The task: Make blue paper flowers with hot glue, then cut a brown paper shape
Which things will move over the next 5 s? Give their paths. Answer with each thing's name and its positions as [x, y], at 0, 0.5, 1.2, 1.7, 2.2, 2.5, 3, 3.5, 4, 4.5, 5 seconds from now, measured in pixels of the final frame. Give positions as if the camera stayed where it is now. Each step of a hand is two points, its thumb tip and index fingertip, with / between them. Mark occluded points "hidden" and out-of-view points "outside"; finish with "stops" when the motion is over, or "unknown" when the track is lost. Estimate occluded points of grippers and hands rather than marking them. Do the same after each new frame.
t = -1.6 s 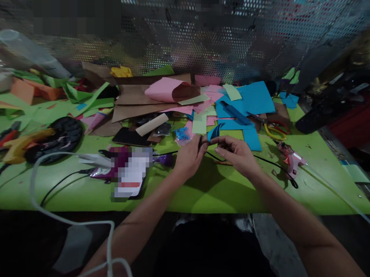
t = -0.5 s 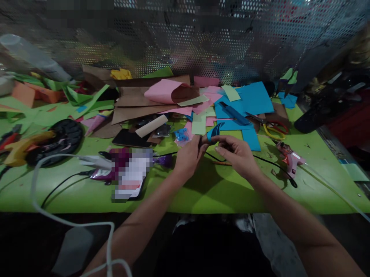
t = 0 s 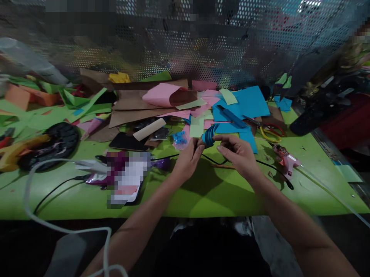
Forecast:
blue paper flower in brown cone: [208, 138] [205, 136] [197, 131] [194, 130] [202, 142] [208, 150] [195, 144] [194, 142] [194, 136] [192, 135] [191, 134]
pink hot glue gun: [288, 161] [288, 161] [288, 161] [288, 161] [288, 161] [288, 161] [288, 161] [288, 161] [287, 171] [294, 176] [294, 179]
left hand: [203, 145]/[201, 148] [204, 145]/[200, 149] [201, 142]/[202, 143] [196, 140]/[201, 142] [206, 151]/[203, 145] [199, 154]/[205, 146] [203, 153]/[203, 138] [203, 155]/[205, 142] [201, 152]/[202, 141] [199, 152]/[198, 146] [197, 153]/[196, 149]
right hand: [217, 148]/[212, 141] [218, 148]/[213, 138] [216, 147]/[213, 140] [216, 144]/[213, 141] [215, 148]/[212, 141] [215, 149]/[212, 144] [278, 162]/[279, 157] unknown

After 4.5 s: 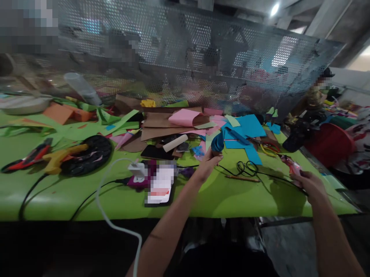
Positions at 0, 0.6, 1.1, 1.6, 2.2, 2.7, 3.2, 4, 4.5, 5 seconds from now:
pink hot glue gun: [294, 168] [293, 148] [258, 147] [258, 150] [257, 150] [256, 146] [255, 146] [278, 144] [286, 164] hidden
right hand: [289, 172]/[297, 175] [284, 155]/[283, 154] [257, 160]/[255, 154] [252, 163]/[247, 158] [250, 165]/[242, 157] [249, 162]/[241, 157] [248, 159]/[239, 153] [271, 153]/[266, 157] [283, 163]/[286, 176] [248, 144]/[250, 148]

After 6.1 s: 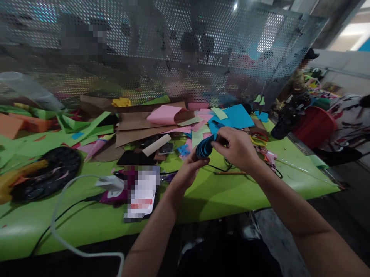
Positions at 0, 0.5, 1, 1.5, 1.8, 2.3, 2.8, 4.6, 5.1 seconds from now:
blue paper flower in brown cone: [204, 148] [205, 147] [205, 147] [203, 144] [204, 144] [201, 142] [198, 134] [208, 150] [208, 150]
left hand: [211, 161]/[207, 149] [212, 160]/[210, 146] [210, 159]/[209, 148] [211, 156]/[208, 150] [210, 156]/[208, 150] [208, 155]/[206, 150] [202, 148]/[200, 144] unknown
right hand: [213, 142]/[222, 146] [211, 142]/[218, 144] [215, 142]/[218, 145] [211, 145]/[209, 146] [212, 145]/[211, 149] [213, 144]/[211, 146] [216, 141]/[214, 136] unknown

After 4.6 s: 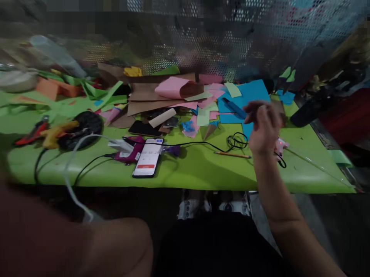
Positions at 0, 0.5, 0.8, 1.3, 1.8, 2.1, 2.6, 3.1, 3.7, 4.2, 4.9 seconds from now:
small bag of purple decorations: [172, 151] [172, 151] [172, 151] [172, 151] [172, 151] [172, 151] [174, 149] [179, 148] [183, 149] [204, 150] [181, 150]

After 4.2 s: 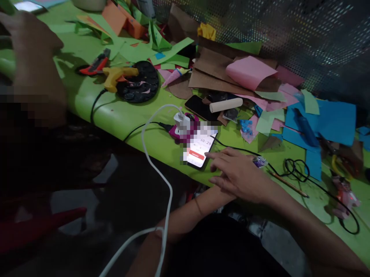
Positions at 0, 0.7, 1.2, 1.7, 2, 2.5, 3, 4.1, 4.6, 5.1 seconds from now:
small bag of purple decorations: [259, 162] [247, 157] [255, 157] [256, 159] [257, 161] [258, 160] [258, 164] [251, 170] [250, 167] [249, 168]
left hand: [237, 161]/[243, 155] [246, 156]/[250, 155] [250, 157]/[251, 158] [249, 157]/[250, 158] [248, 158]/[249, 160] [253, 161]/[254, 156] [252, 158]/[253, 159] [252, 160]/[251, 163] [251, 159]/[249, 161] [250, 158]/[248, 161]
right hand: [208, 181]/[211, 174] [258, 156]/[265, 139] [255, 158]/[259, 157] [256, 159]/[259, 160] [258, 159]/[260, 162] [260, 157]/[261, 161] [258, 159]/[260, 160] [258, 162]/[256, 160] [259, 161]/[258, 157] [256, 159]/[257, 160]

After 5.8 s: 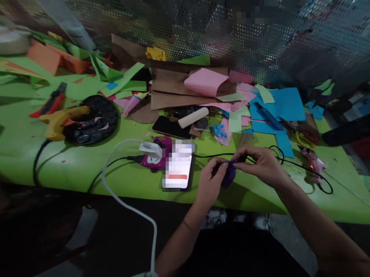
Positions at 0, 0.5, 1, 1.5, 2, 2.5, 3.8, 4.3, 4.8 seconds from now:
small bag of purple decorations: [229, 173] [228, 170] [218, 152] [220, 145] [223, 141] [213, 144] [238, 140] stops
tiny purple decoration: hidden hidden [249, 149] [258, 148] [262, 147] [265, 143] hidden hidden hidden
left hand: [226, 163]/[228, 165] [225, 161]/[227, 162] [219, 151]/[217, 143] [218, 150]/[215, 136] [222, 145]/[221, 141] [217, 146]/[210, 135] unknown
right hand: [232, 164]/[233, 162] [231, 160]/[235, 154] [247, 153]/[248, 145] [262, 146]/[256, 148] [264, 150]/[260, 145] [272, 141]/[257, 144] [251, 205]/[237, 153] [237, 188]/[241, 144] [254, 188]/[241, 145]

